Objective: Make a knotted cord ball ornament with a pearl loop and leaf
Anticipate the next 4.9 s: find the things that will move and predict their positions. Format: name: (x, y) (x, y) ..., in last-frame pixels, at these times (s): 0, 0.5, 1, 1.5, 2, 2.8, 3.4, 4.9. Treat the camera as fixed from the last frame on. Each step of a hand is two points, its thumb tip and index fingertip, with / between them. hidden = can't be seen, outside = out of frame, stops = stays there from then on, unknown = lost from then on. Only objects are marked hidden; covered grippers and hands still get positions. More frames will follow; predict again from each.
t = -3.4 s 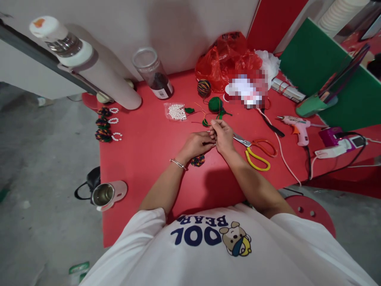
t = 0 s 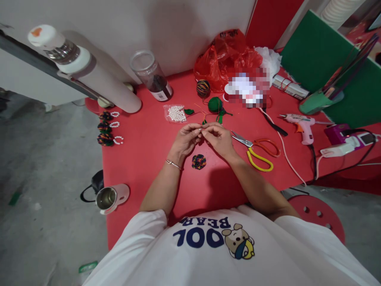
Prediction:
white pearl strand on thin red cord: (201, 132) (200, 135) (209, 136) (201, 137) stops
left hand: (203, 130)/(199, 127) (202, 130)/(199, 131) (193, 124)/(189, 130) (181, 115)/(177, 125) stops
right hand: (202, 131)/(202, 135) (202, 131)/(203, 136) (223, 113)/(220, 118) (213, 132)/(209, 132) (207, 140)/(203, 138) (209, 141)/(202, 139) (209, 139)/(202, 135) (208, 135)/(203, 133)

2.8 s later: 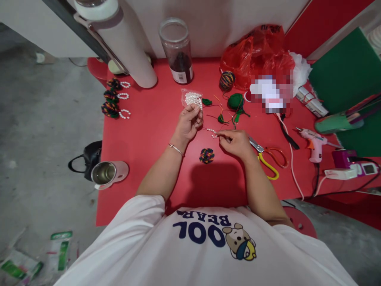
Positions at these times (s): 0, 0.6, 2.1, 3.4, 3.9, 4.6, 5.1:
white pearl strand on thin red cord: (213, 132) (213, 132) (213, 133) (218, 131) (224, 135) (217, 136) (218, 135)
left hand: (203, 104)/(195, 112) (202, 103)/(196, 112) (203, 103)/(196, 112) (218, 119)/(208, 118) (227, 137)/(223, 132) (223, 132)/(217, 130) (224, 132)/(217, 129)
right hand: (221, 138)/(214, 134) (222, 136)/(214, 130) (222, 131)/(217, 128) (226, 128)/(223, 125) (226, 132)/(223, 129) (230, 122)/(228, 121) (222, 129)/(219, 130)

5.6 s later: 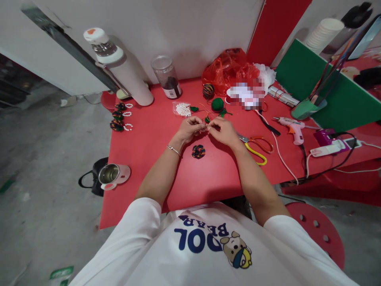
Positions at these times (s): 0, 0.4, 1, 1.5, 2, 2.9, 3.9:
white pearl strand on thin red cord: (203, 130) (203, 130) (208, 129) stops
left hand: (208, 125)/(200, 125) (208, 126)/(201, 125) (207, 125)/(205, 123) (206, 124)/(208, 122) (206, 123)/(207, 125) stops
right hand: (208, 127)/(209, 130) (208, 128)/(209, 131) (210, 125)/(208, 123) (208, 125)/(209, 126) (212, 123)/(212, 126) (215, 122)/(215, 125) (214, 125)/(212, 126)

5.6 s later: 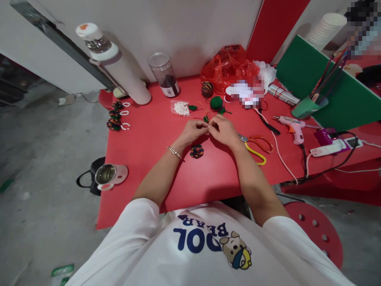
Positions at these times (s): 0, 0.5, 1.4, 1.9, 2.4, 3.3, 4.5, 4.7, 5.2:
left hand: (211, 129)/(210, 129) (208, 126)/(209, 126) (206, 125)/(204, 126) (206, 125)/(205, 125) (206, 122)/(206, 122) (208, 125)/(207, 124) (207, 123)/(209, 123) (207, 122)/(208, 122) (205, 123)/(204, 124)

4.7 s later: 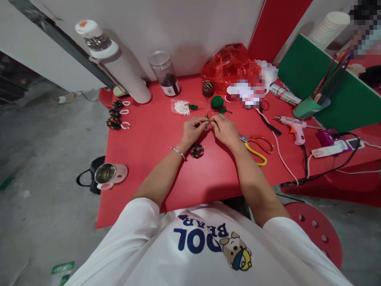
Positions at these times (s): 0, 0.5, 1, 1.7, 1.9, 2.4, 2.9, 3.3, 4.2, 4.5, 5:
white pearl strand on thin red cord: (208, 129) (206, 126) (206, 125) (208, 122) (206, 122) (209, 125) (209, 121) (211, 123) (206, 121) stops
scissors with yellow and red handles: (254, 146) (254, 146) (254, 146) (254, 146) (254, 146) (254, 146) (254, 146) (254, 146) (246, 143) (247, 144) (221, 146)
left hand: (207, 122)/(209, 122) (206, 123)/(205, 124) (207, 119)/(205, 122) (207, 118)/(203, 122) (205, 119)/(202, 122) (207, 120)/(205, 123) (210, 122)/(208, 123) (212, 123)/(209, 123) (205, 116)/(203, 120) (203, 112)/(200, 119) (203, 112)/(200, 118)
right hand: (212, 123)/(209, 123) (209, 124)/(206, 126) (208, 124)/(206, 123) (217, 118)/(213, 119) (220, 116)/(216, 117) (208, 118)/(205, 122) (210, 119)/(210, 121) (214, 118)/(213, 122) (252, 150)/(252, 139) (252, 154)/(255, 139) (218, 150)/(218, 142)

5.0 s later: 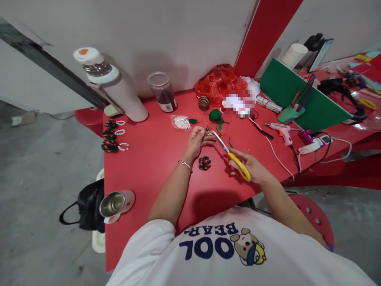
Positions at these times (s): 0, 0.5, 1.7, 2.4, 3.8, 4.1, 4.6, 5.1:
white pearl strand on thin red cord: (210, 133) (207, 134) (209, 134) (208, 134) (218, 134) stops
scissors with yellow and red handles: (232, 156) (223, 157) (221, 152) (234, 150) (251, 147) stops
left hand: (207, 126)/(202, 131) (207, 127)/(202, 131) (209, 130)/(206, 135) (206, 128)/(203, 132) (217, 137)/(215, 127) (216, 137)/(216, 136) (213, 134)/(213, 139) (213, 133)/(209, 141)
right hand: (229, 161)/(224, 152) (220, 146)/(212, 154) (216, 144)/(209, 149) (227, 150)/(232, 144) (215, 134)/(213, 135) (216, 136)/(213, 137) (216, 135)/(211, 132) (215, 136)/(212, 136)

